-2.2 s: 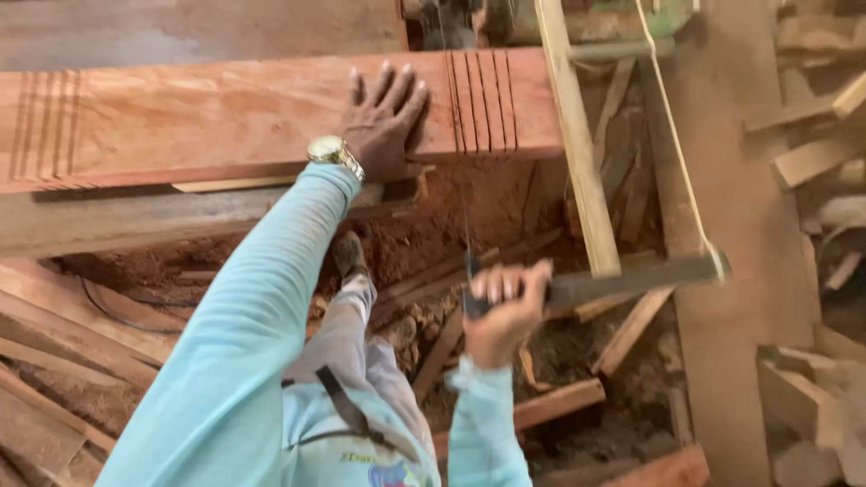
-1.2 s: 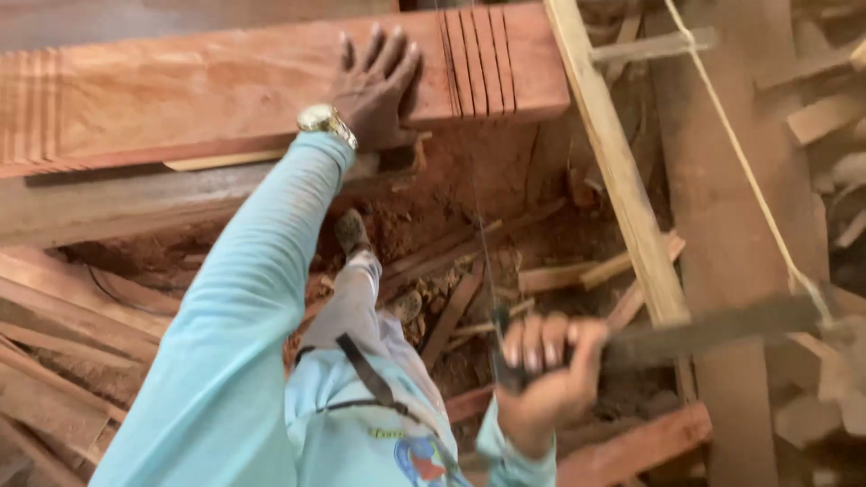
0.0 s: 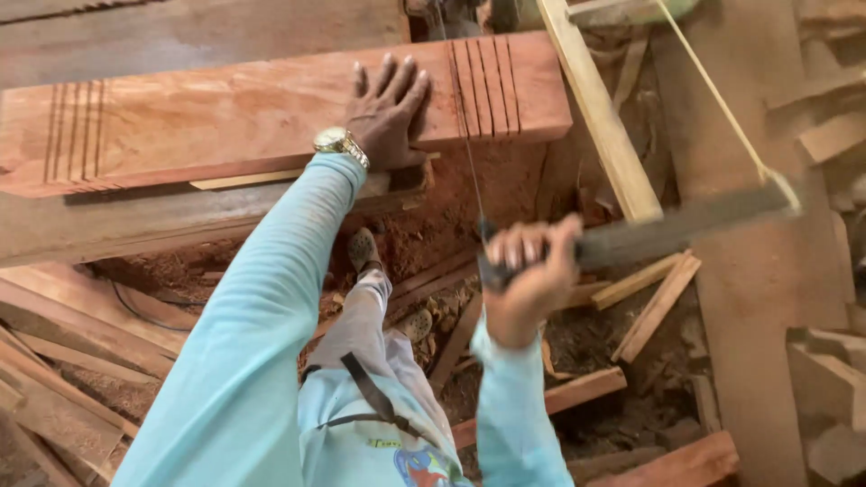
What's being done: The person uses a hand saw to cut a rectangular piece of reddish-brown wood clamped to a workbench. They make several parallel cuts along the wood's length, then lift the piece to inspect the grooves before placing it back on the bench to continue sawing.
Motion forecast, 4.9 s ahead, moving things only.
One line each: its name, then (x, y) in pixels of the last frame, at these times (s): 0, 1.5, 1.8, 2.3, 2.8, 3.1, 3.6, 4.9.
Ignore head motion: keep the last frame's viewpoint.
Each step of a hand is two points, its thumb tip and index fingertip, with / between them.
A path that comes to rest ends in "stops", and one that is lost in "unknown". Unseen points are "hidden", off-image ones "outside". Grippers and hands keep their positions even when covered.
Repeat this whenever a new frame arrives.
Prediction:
wooden frame saw: (605, 135) (611, 238) (576, 126) (588, 196) (606, 237) (573, 118) (594, 205) (589, 205)
left hand: (426, 163)/(426, 70) (426, 160)/(422, 70) (423, 161)/(418, 67) (428, 142)/(418, 69) (425, 160)/(421, 72) (425, 162)/(419, 70) (426, 156)/(418, 70) (428, 152)/(414, 65)
right hand: (578, 229)/(542, 255) (591, 412)/(569, 426) (547, 205)/(516, 225) (556, 351)/(538, 365) (589, 406)/(564, 424) (537, 194)/(509, 217) (562, 366)/(543, 382) (544, 358)/(551, 362)

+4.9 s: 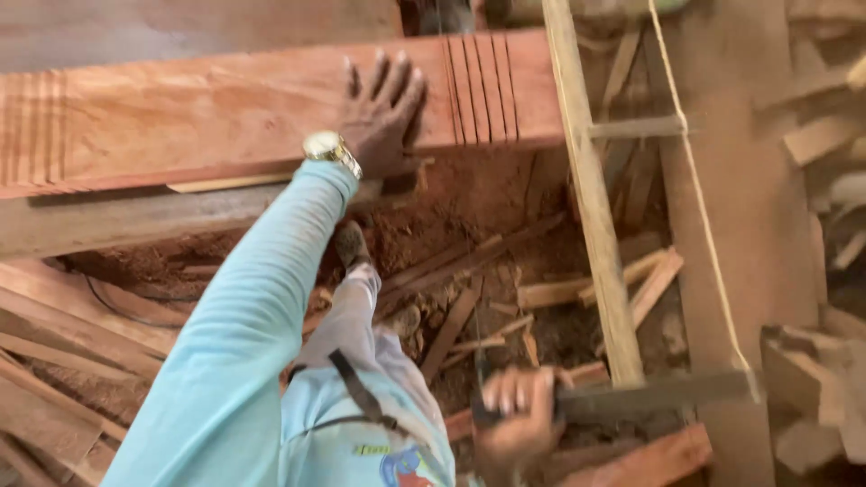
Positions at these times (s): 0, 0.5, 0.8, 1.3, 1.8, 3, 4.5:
wooden frame saw: (597, 223) (627, 268) (582, 146) (601, 227) (627, 269) (617, 233) (592, 232)
left hand: (431, 159)/(419, 68) (425, 168)/(419, 75) (421, 169)/(418, 74) (426, 170)/(415, 72) (423, 169)/(419, 72) (421, 177)/(417, 80) (425, 165)/(410, 72)
right hand: (549, 375)/(556, 380) (594, 461)/(593, 453) (531, 227)/(530, 229) (558, 384)/(545, 399) (583, 446)/(572, 451) (570, 387)/(580, 376) (553, 391)/(539, 389)

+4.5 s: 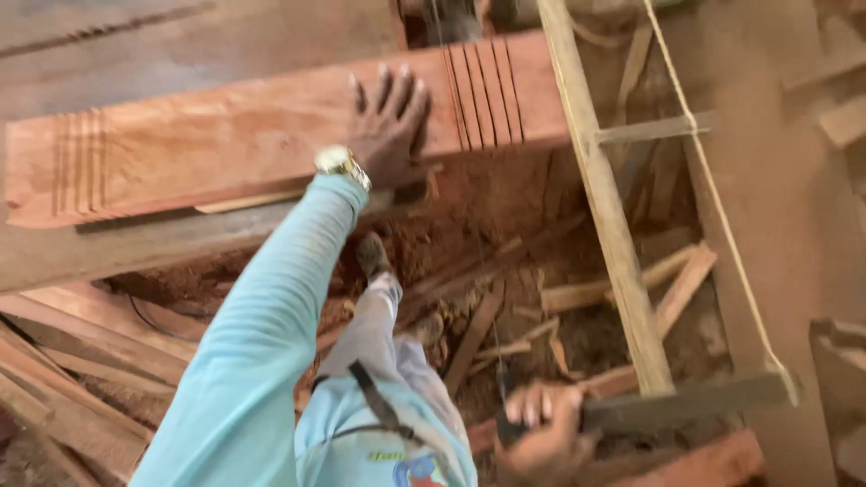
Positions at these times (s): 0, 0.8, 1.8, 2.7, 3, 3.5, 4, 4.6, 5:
wooden frame saw: (610, 223) (590, 143) (621, 238) (583, 130) (622, 244) (604, 172) (580, 134) (580, 143) (610, 252)
reddish-brown grooved wooden plank: (291, 133) (282, 135) (272, 140) (273, 135) (280, 142) (278, 139) (271, 139) (272, 134) (282, 136)
right hand: (580, 385)/(566, 384) (539, 225)/(543, 224) (615, 428)/(598, 445) (554, 206)/(524, 230) (605, 415)/(584, 428) (581, 256)/(549, 283) (554, 208)/(520, 228) (541, 213)/(521, 230) (580, 426)/(577, 414)

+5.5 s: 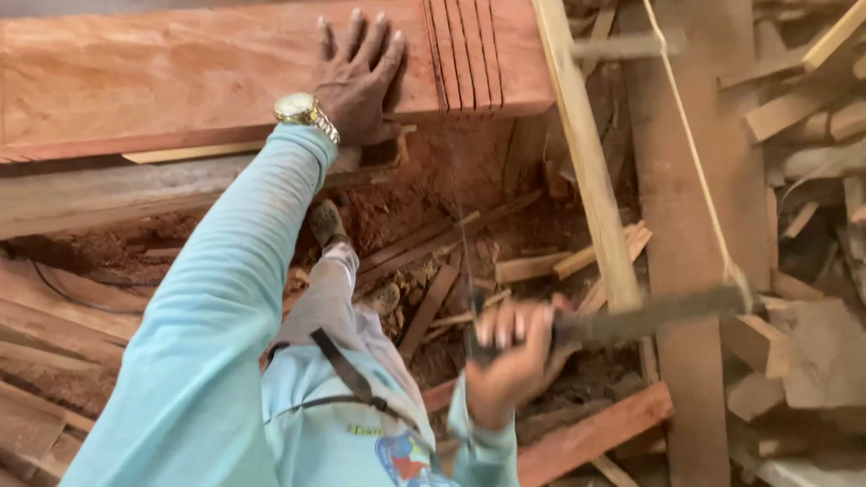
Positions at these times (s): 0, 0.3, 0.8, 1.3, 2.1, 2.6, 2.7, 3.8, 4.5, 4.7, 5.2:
wooden frame saw: (593, 176) (561, 141) (582, 203) (613, 218) (593, 202) (617, 234) (599, 239) (606, 201) (605, 229) (564, 148) (589, 221)
left hand: (406, 134)/(400, 32) (410, 112)/(395, 30) (407, 130)/(391, 22) (400, 138)/(397, 36) (408, 133)/(391, 33) (400, 137)/(391, 29) (401, 137)/(391, 32) (397, 139)/(390, 32) (397, 141)/(388, 35) (398, 136)/(386, 32) (398, 131)/(388, 27)
right hand: (546, 315)/(554, 300) (521, 264)/(499, 276) (546, 381)/(553, 366) (575, 405)/(586, 387) (566, 374)/(558, 368) (576, 419)/(597, 398) (552, 406)/(574, 396) (557, 362)/(579, 345) (564, 399)/(583, 383) (510, 251)/(513, 259) (548, 391)/(552, 378)

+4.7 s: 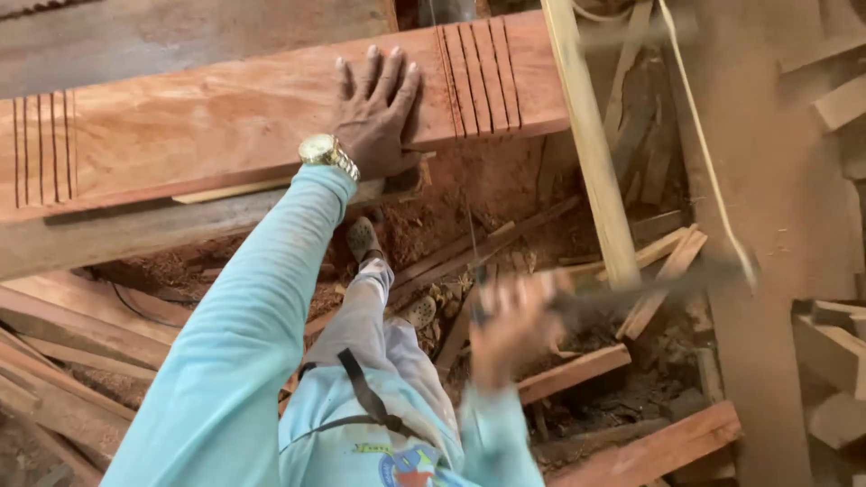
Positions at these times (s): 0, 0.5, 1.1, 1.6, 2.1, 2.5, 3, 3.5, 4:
wooden frame saw: (595, 169) (626, 242) (619, 248) (615, 213) (601, 140) (590, 184) (631, 242) (632, 208) (600, 124)
right hand: (543, 275)/(546, 283) (587, 420)/(592, 407) (575, 416)/(586, 401) (560, 338)/(579, 323) (547, 216)/(558, 207) (542, 324)/(552, 316) (599, 438)/(606, 424) (592, 363)/(613, 342) (556, 225)/(571, 216)

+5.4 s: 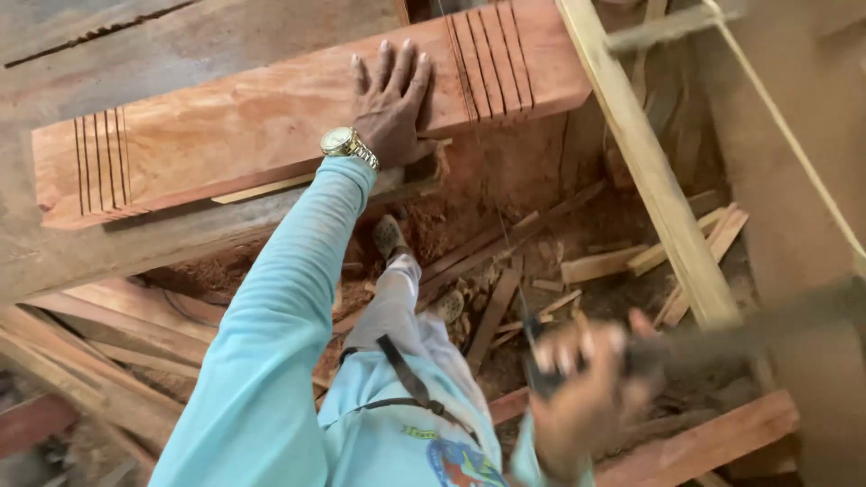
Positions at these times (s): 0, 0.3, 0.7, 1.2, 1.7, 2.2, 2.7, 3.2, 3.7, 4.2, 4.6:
wooden frame saw: (655, 183) (601, 95) (656, 214) (619, 144) (588, 79) (600, 104) (563, 20) (585, 2) (666, 1) outside outside
reddish-brown grooved wooden plank: (304, 118) (300, 109) (298, 118) (293, 120) (286, 115) (285, 112) (262, 109) (290, 125) (302, 103) (296, 113) (309, 124)
left hand: (442, 149)/(424, 52) (443, 146)/(417, 48) (442, 148)/(423, 53) (436, 147)/(422, 53) (441, 140)/(420, 53) (454, 127)/(422, 47) (431, 117)/(407, 37) (240, 90)/(223, 102) (235, 107)/(227, 86) (211, 128)/(187, 106) (212, 143)/(181, 122)
right hand: (613, 338)/(638, 326) (568, 208)/(561, 211) (619, 386)/(639, 364) (571, 249)/(595, 236) (546, 163)/(557, 158) (570, 275)/(586, 268) (548, 165)/(554, 164) (541, 175)/(622, 187) (553, 212)/(548, 216) (542, 219)/(530, 229) (537, 214)/(520, 218)

